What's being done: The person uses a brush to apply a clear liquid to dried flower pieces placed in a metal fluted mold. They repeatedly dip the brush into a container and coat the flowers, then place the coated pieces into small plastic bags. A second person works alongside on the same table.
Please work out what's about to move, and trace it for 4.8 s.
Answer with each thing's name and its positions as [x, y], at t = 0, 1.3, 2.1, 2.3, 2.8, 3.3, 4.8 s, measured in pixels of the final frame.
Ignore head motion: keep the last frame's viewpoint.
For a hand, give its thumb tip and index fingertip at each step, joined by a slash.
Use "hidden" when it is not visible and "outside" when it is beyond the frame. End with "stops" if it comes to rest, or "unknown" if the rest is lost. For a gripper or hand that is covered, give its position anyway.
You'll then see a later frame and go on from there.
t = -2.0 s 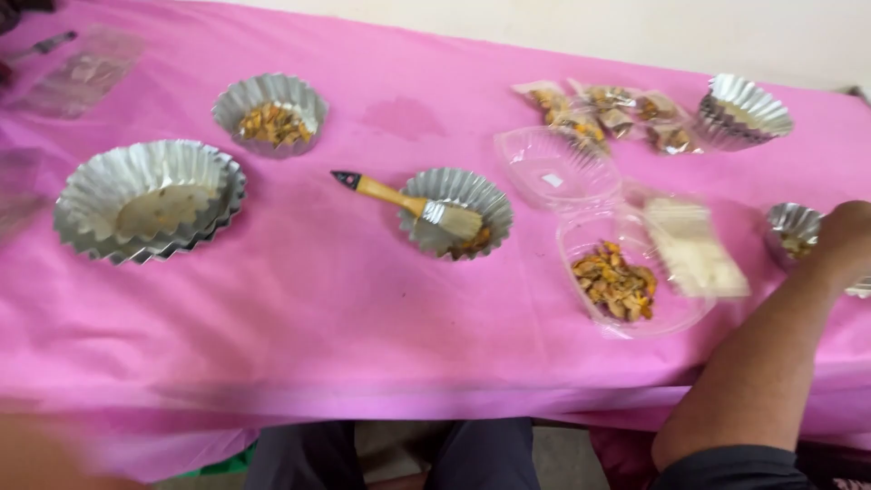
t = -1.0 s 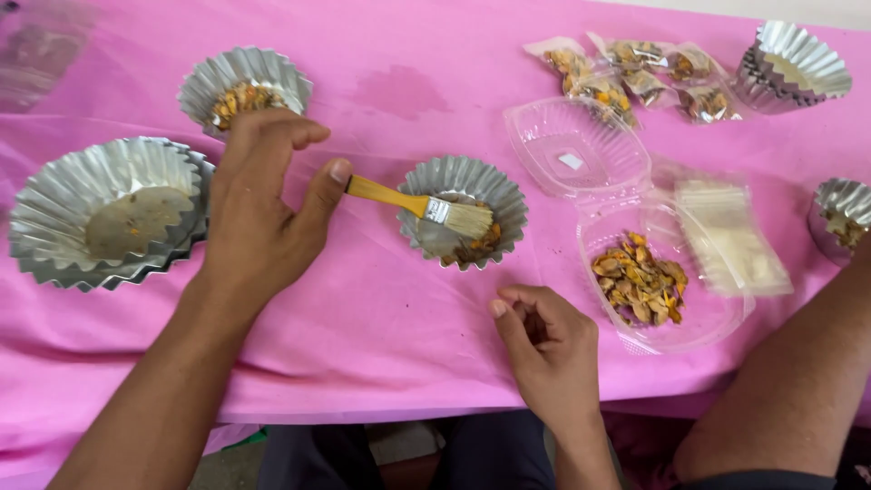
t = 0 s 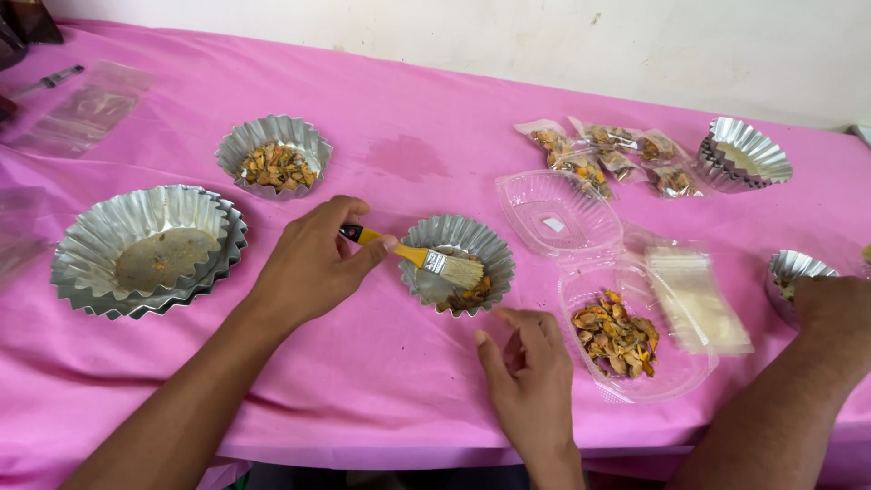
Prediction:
yellow-handled paintbrush: [411, 255] [374, 207] [367, 205] [365, 204] [368, 208] [369, 201] [339, 183]
small brown dried flower piece: hidden hidden hidden hidden [462, 249] [462, 251] [456, 225]
left hand: [390, 240]/[369, 218] [350, 168]/[357, 178] [342, 164]/[348, 173] [338, 162]/[344, 172] [344, 168]/[347, 176] [340, 166]/[343, 173] [308, 156]/[321, 160]
right hand: [482, 336]/[492, 312] [464, 295]/[457, 298] [466, 298]/[465, 305] [462, 269]/[456, 273] [464, 253]/[464, 242] [462, 250]/[466, 239] [462, 230]/[458, 224]

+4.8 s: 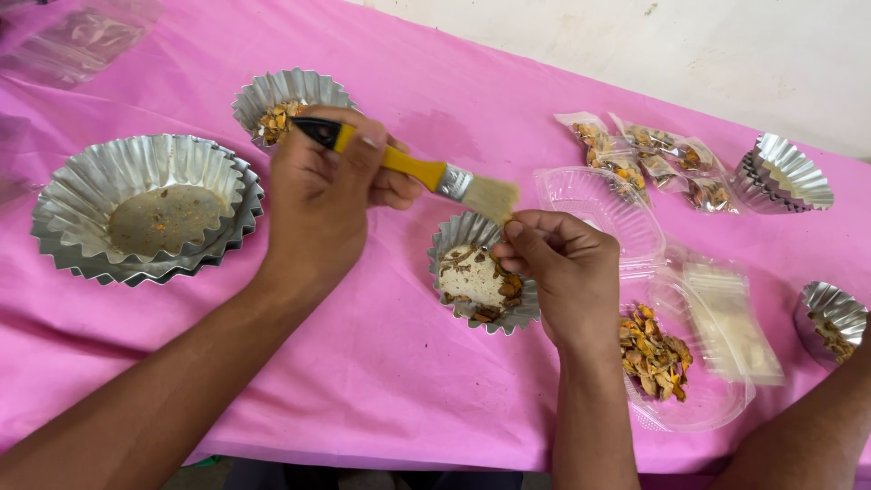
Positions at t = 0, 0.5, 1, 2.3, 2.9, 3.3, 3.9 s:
yellow-handled paintbrush: [410, 166] [407, 169] [406, 174] [420, 193] stops
left hand: [375, 131]/[386, 136] [379, 128]/[380, 136] [387, 129]/[381, 143] [406, 152]/[400, 162] [410, 151]/[400, 161] [409, 150]/[399, 160] [400, 143]/[400, 157]
right hand: [513, 228]/[509, 221] [510, 228]/[515, 216] [690, 326]/[700, 317] [534, 279]/[523, 296] [530, 289]/[521, 310] [513, 282]/[504, 295] [510, 254]/[512, 250]

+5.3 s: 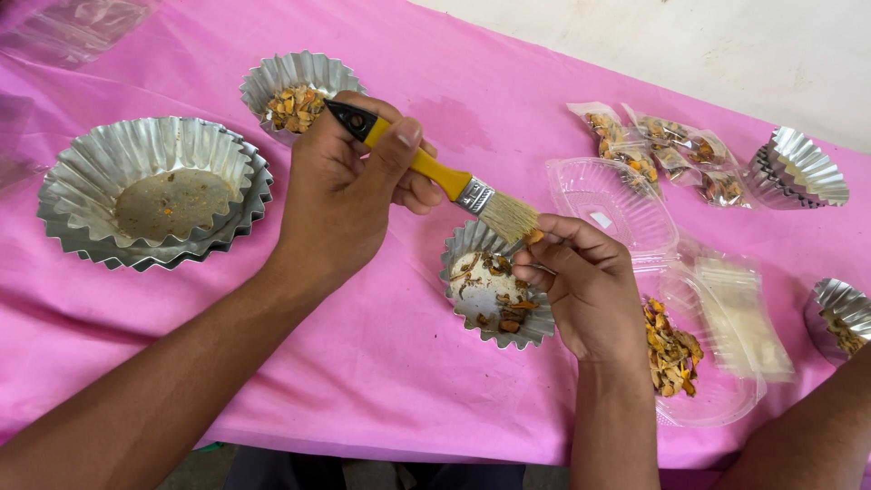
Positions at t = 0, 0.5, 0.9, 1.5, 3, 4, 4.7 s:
yellow-handled paintbrush: [434, 170] [452, 186] [437, 168] [440, 170] [449, 176] [450, 178] [461, 191]
left hand: [411, 125]/[408, 136] [437, 151]/[433, 156] [432, 145]/[426, 147] [436, 143]/[429, 147] [433, 150]/[428, 148] [415, 136]/[420, 144] [444, 147]/[436, 154]
right hand: [537, 247]/[536, 226] [539, 235]/[523, 230] [542, 229]/[535, 225] [542, 229]/[537, 228] [697, 337]/[689, 335] [553, 250]/[563, 222] [554, 250]/[564, 218]

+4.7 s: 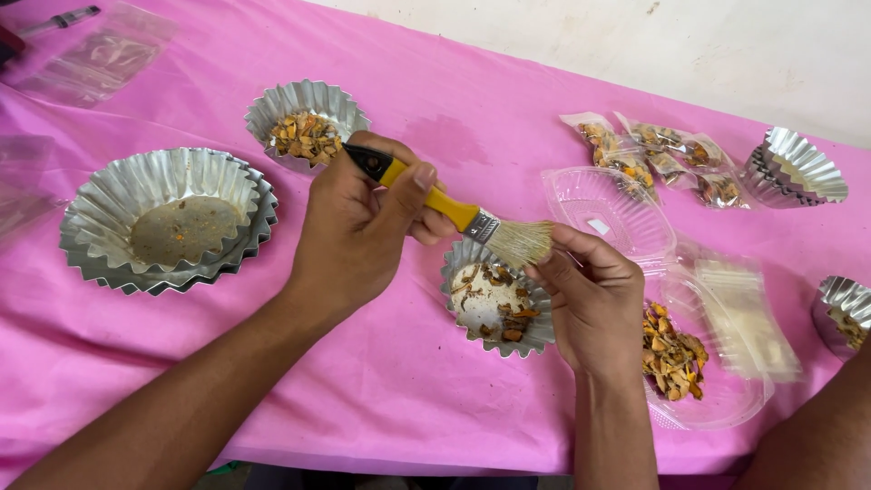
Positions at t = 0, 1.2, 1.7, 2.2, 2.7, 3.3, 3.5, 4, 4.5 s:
left hand: [428, 168]/[422, 174] [427, 175]/[423, 181] [426, 174]/[418, 178] [415, 171]/[414, 176] [419, 171]/[412, 174] [409, 164]/[408, 163] [409, 162]/[406, 171] [421, 173]/[417, 177] [428, 186]/[417, 183]
right hand: [545, 259]/[553, 228] [550, 312]/[550, 333] [531, 302]/[534, 322] [531, 257]/[522, 248] [537, 260]/[541, 230] [530, 257]/[533, 231] [535, 260]/[542, 230] [660, 329]/[676, 301] [533, 276]/[529, 291]

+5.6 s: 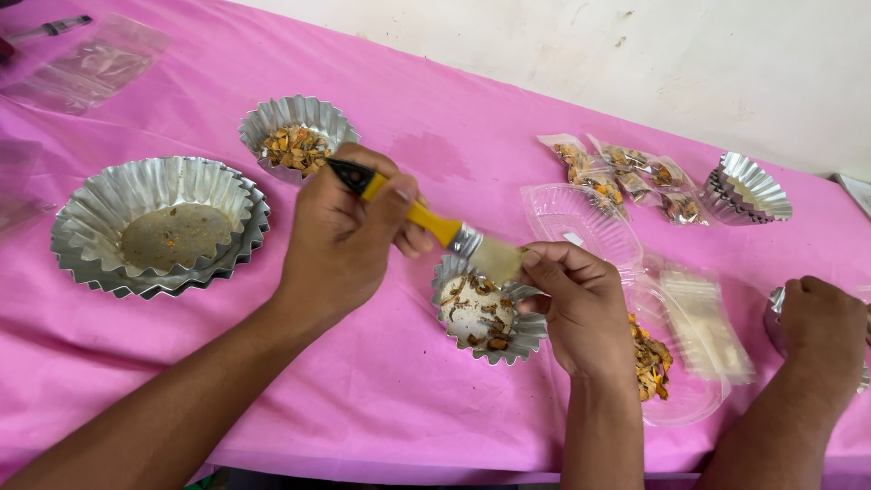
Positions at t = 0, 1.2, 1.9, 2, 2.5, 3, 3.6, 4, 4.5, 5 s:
yellow-handled paintbrush: [427, 220] [437, 230] [432, 213] [430, 211] [429, 212] [429, 214] [430, 217] [427, 212] [429, 211] [444, 225]
left hand: [408, 179]/[404, 190] [420, 179]/[415, 196] [417, 176]/[410, 184] [417, 174]/[410, 181] [418, 174]/[414, 185] [416, 175]/[412, 186] [418, 179]/[410, 185] [407, 171]/[407, 183] [403, 165]/[406, 179] [428, 185]/[423, 192]
right hand: [531, 258]/[522, 255] [561, 270]/[556, 265] [512, 319]/[507, 328] [498, 325]/[504, 333] [513, 320]/[512, 332] [507, 313]/[522, 331] [496, 323]/[508, 334] [527, 279]/[523, 289] [534, 298]/[544, 267] [547, 278]/[546, 260]

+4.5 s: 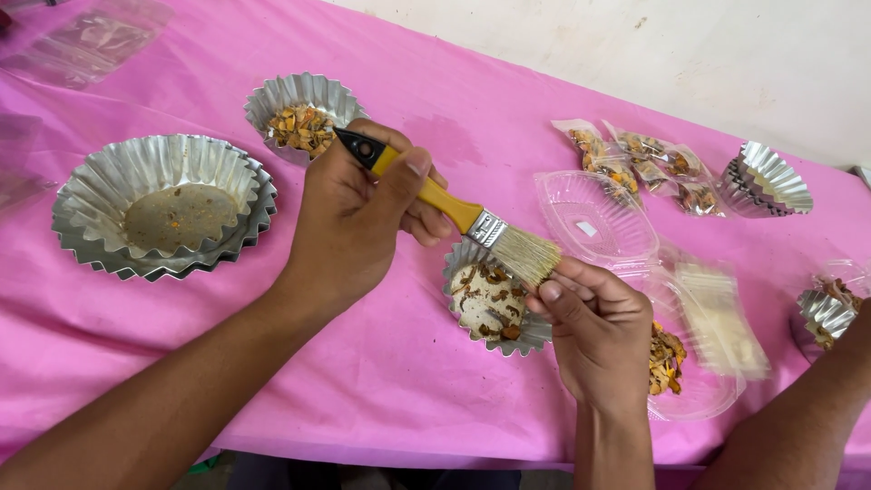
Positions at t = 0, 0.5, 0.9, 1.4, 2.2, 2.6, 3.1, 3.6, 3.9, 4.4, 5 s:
yellow-handled paintbrush: [446, 203] [463, 218] [466, 214] [460, 231] [455, 214] [451, 211] [451, 217] [451, 202] [457, 220] [461, 209] [465, 223]
left hand: [420, 153]/[422, 168] [447, 176]/[441, 182] [451, 184]/[449, 183] [451, 202]/[448, 205] [443, 179]/[436, 180] [439, 180]/[431, 183] [446, 186]/[433, 184] [429, 162]/[428, 173] [444, 180]/[435, 186] [439, 175]/[440, 182] [449, 182]/[441, 187]
right hand: [549, 294]/[561, 263] [563, 274]/[563, 255] [553, 279]/[557, 257] [556, 271]/[563, 261] [654, 302]/[665, 303] [533, 312]/[523, 324] [509, 313]/[516, 327] [547, 256]/[542, 254] [551, 264]/[554, 252] [553, 272]/[552, 269] [550, 278]/[566, 252]

